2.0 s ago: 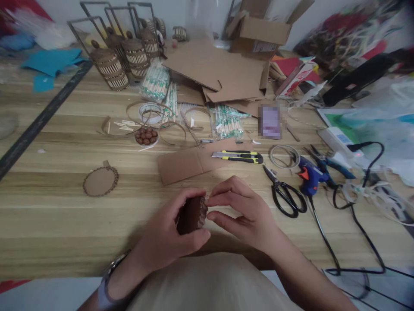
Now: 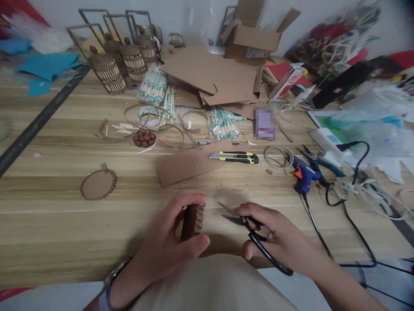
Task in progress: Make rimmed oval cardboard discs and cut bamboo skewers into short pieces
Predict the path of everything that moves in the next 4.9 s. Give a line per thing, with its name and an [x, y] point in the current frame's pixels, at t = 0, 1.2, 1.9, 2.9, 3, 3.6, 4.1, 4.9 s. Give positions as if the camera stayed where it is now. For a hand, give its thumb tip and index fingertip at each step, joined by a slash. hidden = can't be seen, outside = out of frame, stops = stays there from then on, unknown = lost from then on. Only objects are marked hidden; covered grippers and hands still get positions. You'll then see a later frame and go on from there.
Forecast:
round rimmed cardboard disc: [193, 221] [195, 226] [195, 227] [197, 229] [197, 227] [196, 227] [198, 227] [201, 233]
black scissors: [252, 231] [244, 229] [243, 231] [245, 232] [245, 231] [261, 204] [252, 189] [258, 196]
left hand: [206, 235]/[204, 204] [209, 241]/[211, 208] [215, 242]/[211, 205] [212, 243]/[210, 207] [212, 244]/[207, 201] [211, 245]/[207, 203] [213, 245]/[209, 202] [210, 250]/[214, 209]
right hand: [232, 251]/[232, 223] [225, 241]/[225, 220] [223, 243]/[223, 218] [241, 234]/[232, 220] [241, 234]/[233, 221] [249, 202]/[250, 194] [248, 206]/[241, 202] [237, 195]/[236, 209]

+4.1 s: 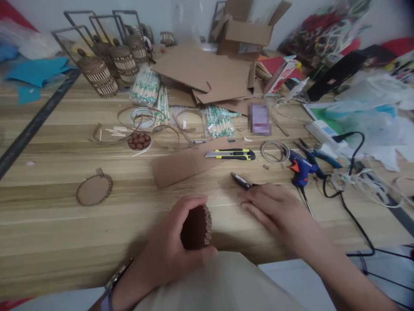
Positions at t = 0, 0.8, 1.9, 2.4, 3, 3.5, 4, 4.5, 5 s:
round rimmed cardboard disc: [197, 227] [200, 233] [191, 225] [192, 224] [182, 215] [179, 226] [175, 214] [171, 204] [171, 204]
black scissors: [248, 186] [255, 192] stops
left hand: [211, 245]/[206, 202] [208, 249]/[211, 209] [197, 232]/[200, 202] [199, 232]/[201, 202] [173, 197]/[196, 196] unknown
right hand: [245, 203]/[238, 199] [233, 192]/[233, 207] [268, 163]/[266, 167] [267, 171]/[267, 175] [234, 183]/[226, 178] [183, 216]/[174, 207] [256, 196]/[253, 186] [245, 178]/[240, 170] [206, 184]/[198, 185]

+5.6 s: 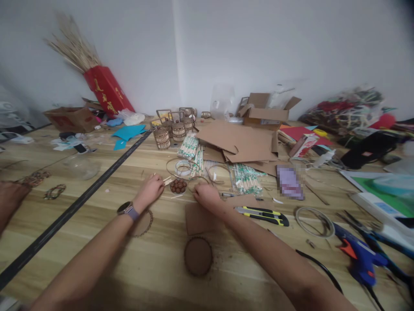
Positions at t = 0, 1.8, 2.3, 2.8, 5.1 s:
wide rectangular cardboard piece: [208, 219] [208, 219] [208, 219] [208, 219] [217, 195]
curled thin cardboard strips: [193, 178] [196, 168] [193, 154] hidden [182, 164]
left hand: [163, 186]/[163, 190] [210, 175]/[211, 180] [200, 156]/[204, 160] unknown

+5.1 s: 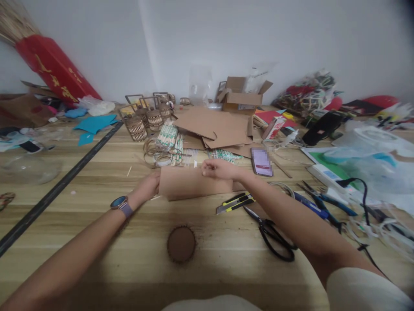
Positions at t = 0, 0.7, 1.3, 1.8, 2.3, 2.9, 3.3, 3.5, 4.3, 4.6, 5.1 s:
wide rectangular cardboard piece: [195, 181] [215, 156] stops
yellow and black utility knife: [235, 202] [235, 202] [235, 202] [235, 202] [235, 202] [237, 195] [241, 189] [243, 185] [241, 183] [249, 183] [249, 183]
bunch of short bamboo sticks: [142, 175] [142, 175] [160, 193] [165, 199] hidden hidden hidden hidden [198, 208] stops
long narrow cardboard strip: [238, 186] [238, 186] [238, 186] [238, 186] [238, 186] [204, 193] [209, 187] [211, 185] stops
grey pen: hidden hidden [212, 182] [224, 184] hidden hidden hidden [288, 221] stops
right hand: [203, 174]/[203, 173] [207, 199]/[203, 194] [219, 181]/[219, 181] [234, 182]/[231, 185] unknown

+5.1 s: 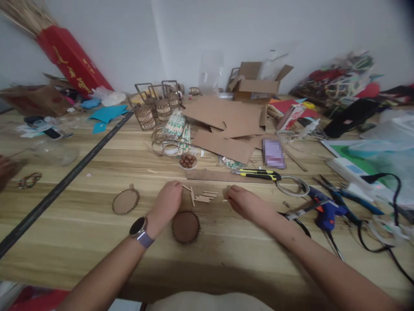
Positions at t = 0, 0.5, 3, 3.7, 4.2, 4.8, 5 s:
black scissors: [292, 221] [292, 221] [292, 221] [292, 221] [285, 224] [261, 221] [260, 221]
bunch of short bamboo sticks: [204, 197] [204, 197] [212, 201] [210, 202] [210, 202] [208, 196] [208, 198]
grey pen: [299, 210] [299, 210] [299, 210] [299, 210] [299, 210] [299, 210] [287, 201]
left hand: [175, 188]/[181, 189] [155, 171]/[161, 172] [225, 254]/[225, 216] [204, 274]/[206, 235] [245, 270]/[253, 243] [216, 214]/[218, 200] [218, 219]/[221, 208]
right hand: [232, 200]/[228, 203] [218, 195]/[216, 196] outside [243, 283]/[233, 272] [291, 237]/[284, 229] [268, 227]/[263, 228] [273, 214]/[263, 211]

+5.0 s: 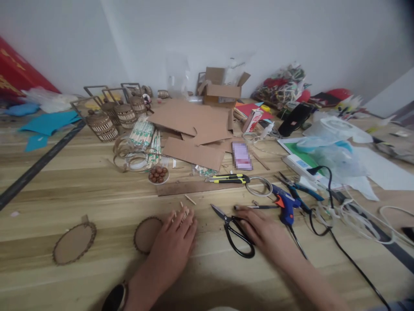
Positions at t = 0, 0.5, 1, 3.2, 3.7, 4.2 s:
wide rectangular cardboard piece: [193, 153] [194, 153] [192, 123] [200, 126] stops
grey pen: [254, 207] [242, 201] [242, 201] hidden hidden hidden
bundle of bamboo sticks in green-printed wrappers: hidden hidden hidden [204, 165] [204, 168] [214, 243]
left hand: [193, 236]/[197, 221] [196, 249]/[197, 237] [176, 247]/[178, 239] [210, 156]/[208, 156] [214, 163]/[214, 164] [214, 282]/[202, 304]
right hand: [244, 220]/[236, 218] [212, 159]/[219, 163] [211, 148]/[212, 150] unknown

